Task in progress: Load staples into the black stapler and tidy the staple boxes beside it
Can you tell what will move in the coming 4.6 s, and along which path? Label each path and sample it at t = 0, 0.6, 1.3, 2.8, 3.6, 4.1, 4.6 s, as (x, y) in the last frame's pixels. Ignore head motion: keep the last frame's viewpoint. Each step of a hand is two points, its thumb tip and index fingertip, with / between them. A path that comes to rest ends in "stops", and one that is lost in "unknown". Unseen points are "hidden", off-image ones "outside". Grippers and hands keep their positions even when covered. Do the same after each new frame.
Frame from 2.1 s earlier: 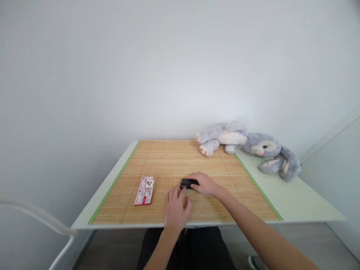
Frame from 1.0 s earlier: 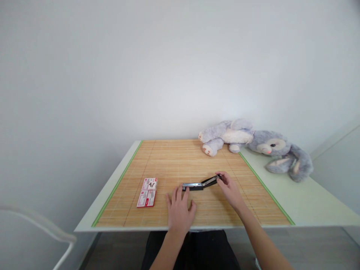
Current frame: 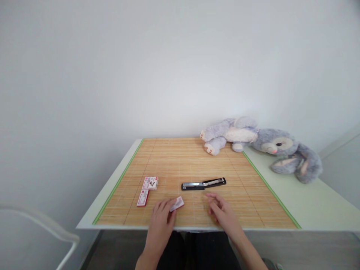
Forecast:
red and white staple box: (177, 203) (200, 204) (199, 202) (201, 203) (197, 204) stops
strip of metal staples: hidden hidden (191, 202) (191, 202) (189, 198) (196, 189) (193, 190)
left hand: (173, 210)/(177, 200) (196, 211)/(195, 196) (191, 213)/(185, 196) (191, 210)/(189, 200) (189, 202)/(187, 195) (190, 195)/(189, 187) (190, 197)/(190, 188)
right hand: (210, 199)/(207, 197) (212, 201)/(213, 201) (206, 203)/(204, 191) (208, 208)/(206, 197) (199, 207)/(197, 198) (196, 191)/(195, 190) (195, 191)/(194, 191)

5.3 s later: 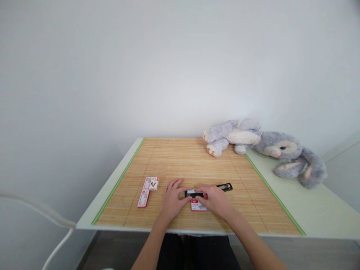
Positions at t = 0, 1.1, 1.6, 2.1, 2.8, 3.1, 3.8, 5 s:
black stapler: (206, 192) (194, 190) (196, 191) (211, 191) (208, 195) (204, 198) stops
red and white staple box: (199, 206) (199, 206) (199, 206) (198, 205) (193, 201) (195, 200) stops
left hand: (191, 198)/(190, 190) (191, 198)/(191, 189) (192, 197)/(191, 190) (197, 211)/(199, 195) (197, 212)/(194, 194) (200, 211)/(198, 194) (199, 212)/(194, 185) (150, 187)/(144, 182)
right hand: (198, 195)/(198, 193) (189, 190)/(193, 188) (197, 195)/(197, 190) (213, 195)/(213, 193) (211, 211)/(209, 194) (208, 213)/(205, 198) (209, 212)/(207, 192) (209, 213)/(209, 190)

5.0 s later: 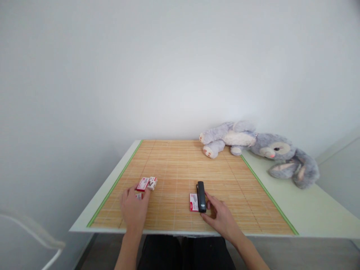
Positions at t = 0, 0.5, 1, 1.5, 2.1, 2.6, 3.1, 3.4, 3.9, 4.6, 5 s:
red and white staple box: (142, 184) (187, 200) (193, 200) (193, 203) (193, 203) (193, 203) hidden hidden hidden hidden hidden
red and white staple box: (139, 197) (139, 197) (139, 197) (139, 197) (139, 197) (176, 198) (193, 202) stops
small white printed box: (152, 183) (152, 183) (152, 183) (152, 183) (152, 183) (152, 183) (152, 183) (152, 183) (152, 183) (192, 186) (191, 188)
left hand: (147, 189)/(141, 184) (189, 209)/(186, 197) (194, 207)/(191, 196) (192, 204)/(194, 203) (164, 200)/(159, 197) (178, 200)/(172, 192) (190, 199)/(190, 194) (193, 200)/(192, 195) (149, 181)/(147, 180) (190, 185)/(191, 183) (187, 190)/(185, 184)
right hand: (206, 214)/(205, 192) (205, 214)/(203, 197) (205, 213)/(202, 199) (204, 215)/(201, 204) (204, 215)/(201, 200) (205, 214)/(202, 199) (202, 214)/(200, 199) (200, 214)/(199, 200) (198, 215)/(200, 195) stops

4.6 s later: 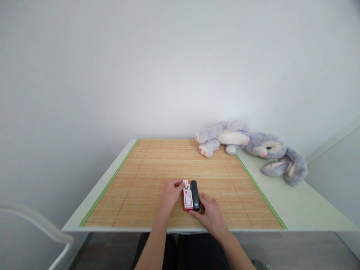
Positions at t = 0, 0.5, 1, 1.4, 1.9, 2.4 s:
black stapler: (195, 195) (195, 195) (217, 193) (237, 192) stops
red and white staple box: (188, 199) (188, 200) (212, 194) (233, 197) stops
small white printed box: (186, 184) (186, 186) (207, 184) (226, 184) stops
left hand: (185, 183)/(186, 182) (181, 188)/(180, 182) (215, 197)/(203, 185) (230, 195)/(221, 184) (228, 204)/(225, 186) (227, 204)/(225, 186)
right hand: (191, 211)/(194, 194) (192, 212)/(193, 194) (220, 208)/(216, 200) (237, 208)/(236, 200) stops

